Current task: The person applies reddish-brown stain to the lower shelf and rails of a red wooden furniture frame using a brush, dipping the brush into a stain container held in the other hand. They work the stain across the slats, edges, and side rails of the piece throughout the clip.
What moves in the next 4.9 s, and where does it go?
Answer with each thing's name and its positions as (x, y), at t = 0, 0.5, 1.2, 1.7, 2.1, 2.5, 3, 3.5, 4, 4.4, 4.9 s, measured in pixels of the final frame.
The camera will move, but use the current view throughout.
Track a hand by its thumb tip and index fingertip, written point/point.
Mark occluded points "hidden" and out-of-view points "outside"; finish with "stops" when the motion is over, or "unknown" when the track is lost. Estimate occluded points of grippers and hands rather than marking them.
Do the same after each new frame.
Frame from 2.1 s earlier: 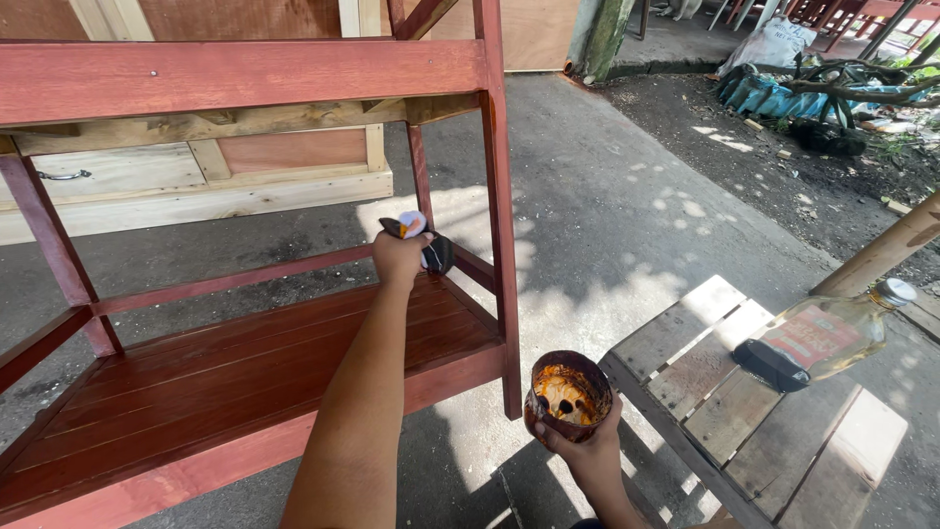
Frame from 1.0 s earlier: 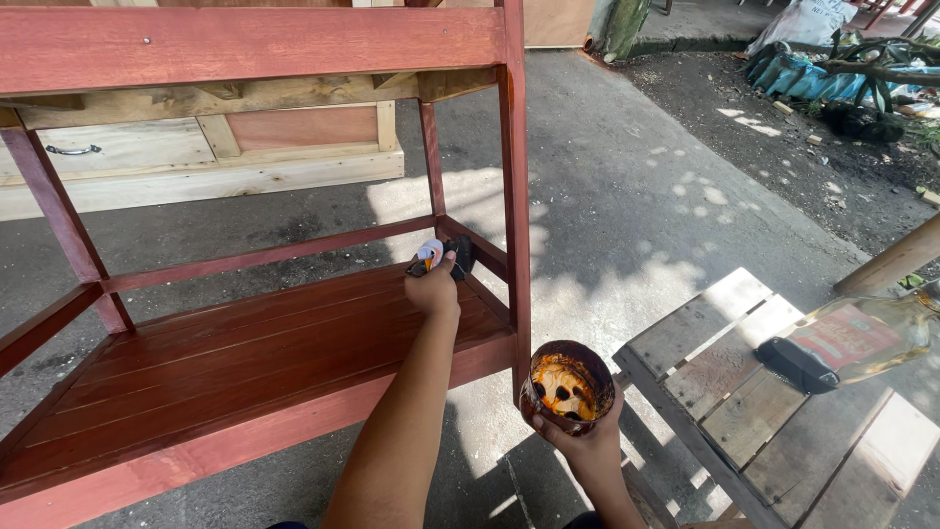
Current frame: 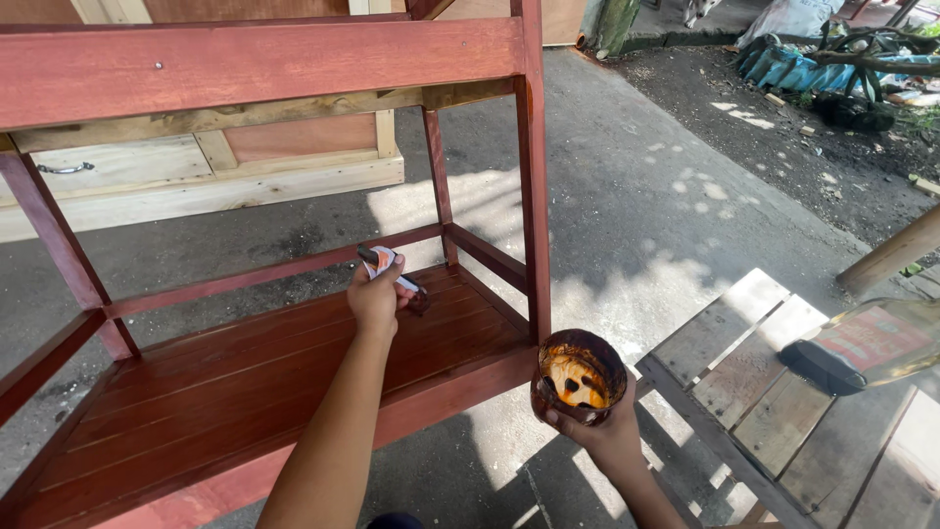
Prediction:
cloth-wrapped paintbrush: (394, 276) (413, 288) (436, 253) (454, 269) (480, 315) (402, 293) (375, 318) (482, 335) (458, 316) (465, 310) (487, 313)
cut plastic stain container: (579, 379) (593, 360) (589, 394) (591, 391) (574, 378) (615, 422) (551, 436) (545, 426) (525, 421) stops
left hand: (401, 261)/(394, 263) (417, 279)/(423, 287) (429, 271)/(430, 266) (446, 290)/(453, 273) (456, 341)/(469, 316) (400, 332)/(412, 297) (371, 306)/(367, 312) (465, 321)/(470, 332) (457, 298)/(458, 304) (470, 298)/(467, 303) (496, 303)/(492, 313)
right hand: (550, 415)/(600, 361) (578, 411)/(594, 341) (585, 439)/(591, 362) (596, 441)/(591, 367) (586, 432)/(574, 345) (622, 483)/(615, 388) (566, 489)/(552, 398) (556, 475)/(551, 374) (525, 471)/(533, 378) (521, 469)/(530, 385) (519, 468)/(531, 375)

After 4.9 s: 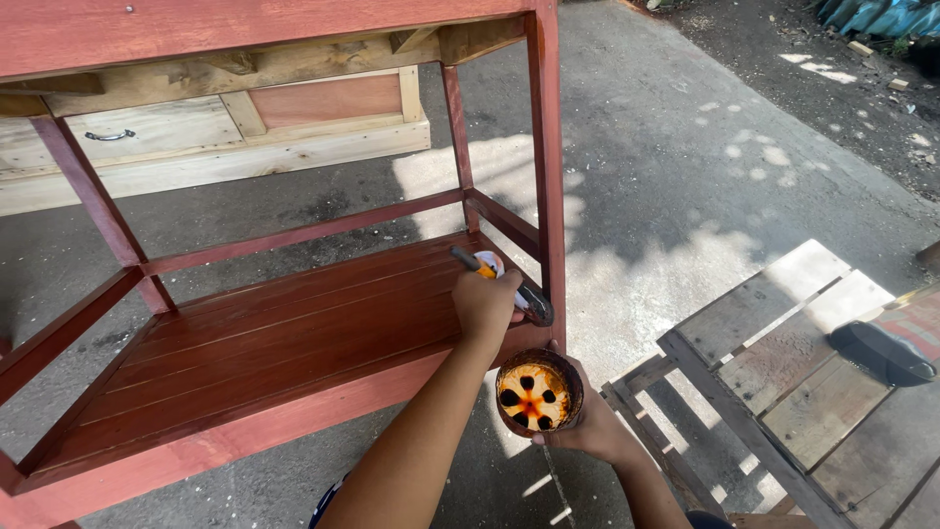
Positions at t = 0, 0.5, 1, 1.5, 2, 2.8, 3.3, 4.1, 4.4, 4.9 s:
cloth-wrapped paintbrush: (505, 282) (441, 303) (276, 342) (479, 333) (464, 341) (40, 433) (320, 342) (500, 312) (261, 373) (403, 480)
cut plastic stain container: (536, 394) (528, 391) (517, 391) (517, 397) (469, 424) (332, 477) (359, 468) (395, 432) (398, 453) (422, 440)
left hand: (515, 272)/(511, 282) (444, 290)/(439, 298) (288, 351)/(271, 331) (489, 341)/(488, 334) (469, 355)/(461, 341) (59, 450)/(34, 409) (333, 366)/(329, 330) (505, 323)/(501, 304) (278, 385)/(261, 352) (385, 495)/(413, 473)
right hand: (532, 441)/(550, 347) (530, 441)/(552, 340) (516, 435)/(546, 344) (517, 442)/(550, 340) (471, 467)/(501, 354) (342, 527)/(344, 421) (361, 519)/(379, 411) (416, 497)/(428, 413) (391, 502)/(415, 401) (375, 512)/(400, 401)

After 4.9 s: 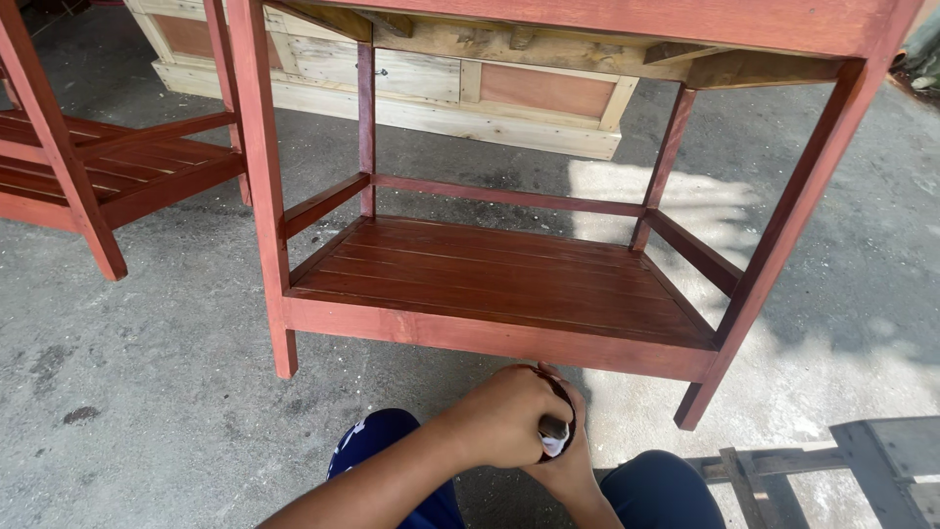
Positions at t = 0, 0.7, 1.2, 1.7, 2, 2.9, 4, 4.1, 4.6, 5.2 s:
cloth-wrapped paintbrush: (554, 433) (585, 425) (576, 319) (578, 326) (469, 306) (329, 264) (693, 290) (679, 303) (670, 315) (719, 117)
cut plastic stain container: (561, 413) (587, 413) (627, 420) (616, 422) (571, 410) (518, 401) (654, 439) (655, 436) (696, 441) (737, 421)
left hand: (536, 438)/(563, 433) (575, 436)/(596, 423) (585, 325)/(568, 310) (583, 342)/(576, 325) (476, 324)/(466, 310) (325, 273)/(330, 261) (711, 305)/(696, 301) (699, 299)/(684, 306) (672, 299)/(664, 307) (709, 99)/(712, 107)
right hand: (502, 451)/(552, 371) (539, 446)/(593, 383) (600, 447)/(652, 410) (591, 449)/(643, 408) (545, 444)/(589, 390) (500, 439)/(539, 376) (616, 466)/(666, 414) (617, 465)/(666, 414) (658, 463)/(705, 432) (700, 445)/(764, 417)

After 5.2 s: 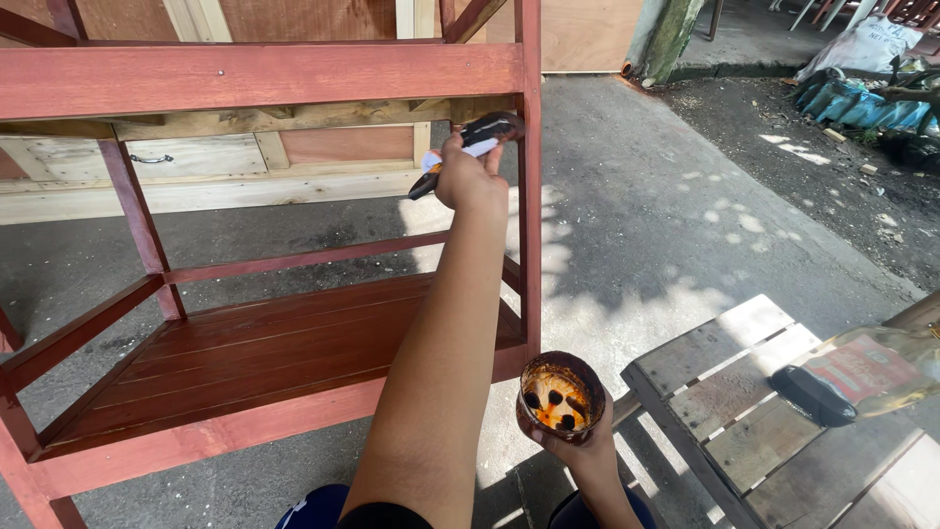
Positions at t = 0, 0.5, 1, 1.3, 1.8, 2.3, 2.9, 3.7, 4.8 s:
cloth-wrapped paintbrush: (467, 148) (482, 219) (176, 304) (4, 235) (12, 196) outside (63, 318) (40, 349) (33, 309)
cut plastic stain container: (561, 397) (553, 386) (423, 363) (320, 369) (259, 335) (277, 342) (295, 355) (300, 371) (325, 375)
left hand: (452, 136)/(460, 141) (468, 210)/(477, 213) (186, 321)/(176, 307) (51, 258)/(62, 248) (71, 211)/(67, 201) (57, 205)/(55, 199) (119, 318)/(107, 313) (47, 365)/(40, 358) (32, 312)/(14, 301)
right hand: (538, 432)/(581, 385) (527, 417)/(572, 375) (404, 405)/(440, 339) (305, 421)/(340, 336) (242, 389)/(283, 298) (258, 391)/(296, 304) (278, 403)/(312, 318) (285, 420)/(318, 334) (312, 421)/(340, 341)

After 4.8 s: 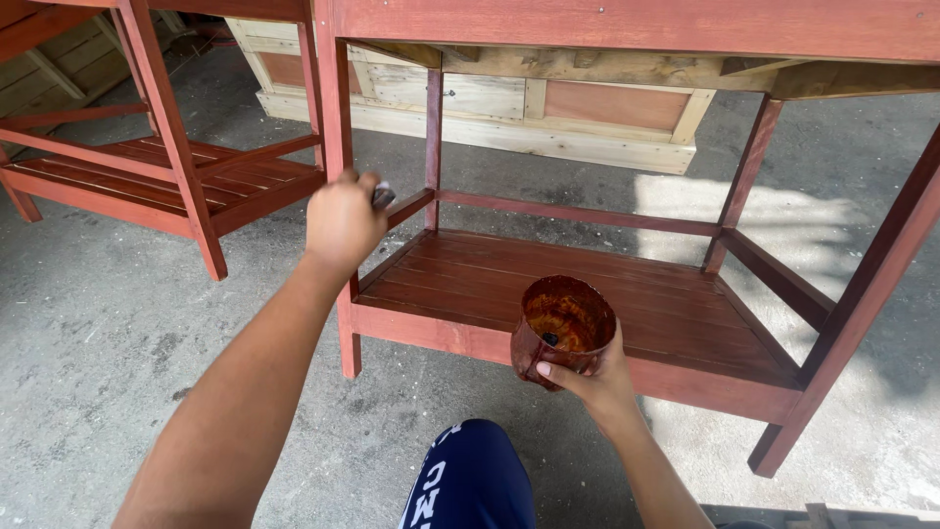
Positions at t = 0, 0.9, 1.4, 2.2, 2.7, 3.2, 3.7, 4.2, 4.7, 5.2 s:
cloth-wrapped paintbrush: (379, 198) (389, 251) (528, 270) (413, 239) (423, 214) (436, 185) (421, 213) (480, 248) (774, 294) (738, 311)
cut plastic stain container: (562, 331) (544, 335) (608, 344) (606, 352) (608, 345) (620, 353) (728, 380) (824, 420) (862, 472) (867, 488)
left hand: (378, 201)/(371, 189) (385, 265)/(381, 256) (529, 284)/(528, 275) (427, 254)/(423, 239) (438, 217)/(436, 207) (434, 195)/(426, 180) (429, 241)/(420, 216) (482, 260)/(471, 261) (773, 307)/(762, 304) (755, 315)/(744, 318)
right hand: (542, 368)/(583, 304) (525, 372)/(567, 305) (591, 383)/(626, 321) (589, 388)/(623, 332) (593, 379)/(627, 326) (605, 389)/(637, 337) (711, 413)/(746, 357) (803, 453)/(847, 405) (833, 502)/(899, 457) (838, 515)/(902, 472)

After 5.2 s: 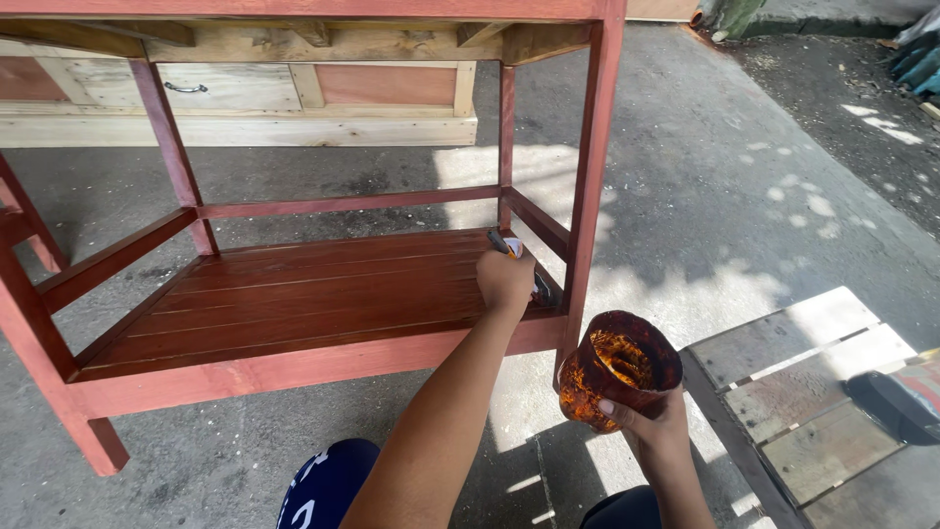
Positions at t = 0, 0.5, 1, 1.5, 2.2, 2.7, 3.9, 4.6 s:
cloth-wrapped paintbrush: (517, 259) (392, 279) (181, 274) (411, 399) (472, 441) (522, 397) (459, 385) (501, 372)
cut plastic stain container: (618, 372) (560, 359) (447, 377) (421, 423) (491, 429) (541, 423) (535, 412) (630, 466)
left hand: (529, 259)/(523, 263) (399, 268)/(392, 274) (200, 278)/(182, 274) (390, 411)/(405, 402) (454, 448)/(475, 439) (520, 426)/(530, 399) (440, 386)/(446, 382) (493, 359)/(498, 361)
right hand: (604, 402)/(637, 351) (544, 391)/(576, 337) (432, 421)/(463, 350) (383, 446)/(407, 379) (437, 470)/(494, 389) (503, 456)/(564, 390) (518, 446)/(553, 391) (610, 487)/(656, 451)

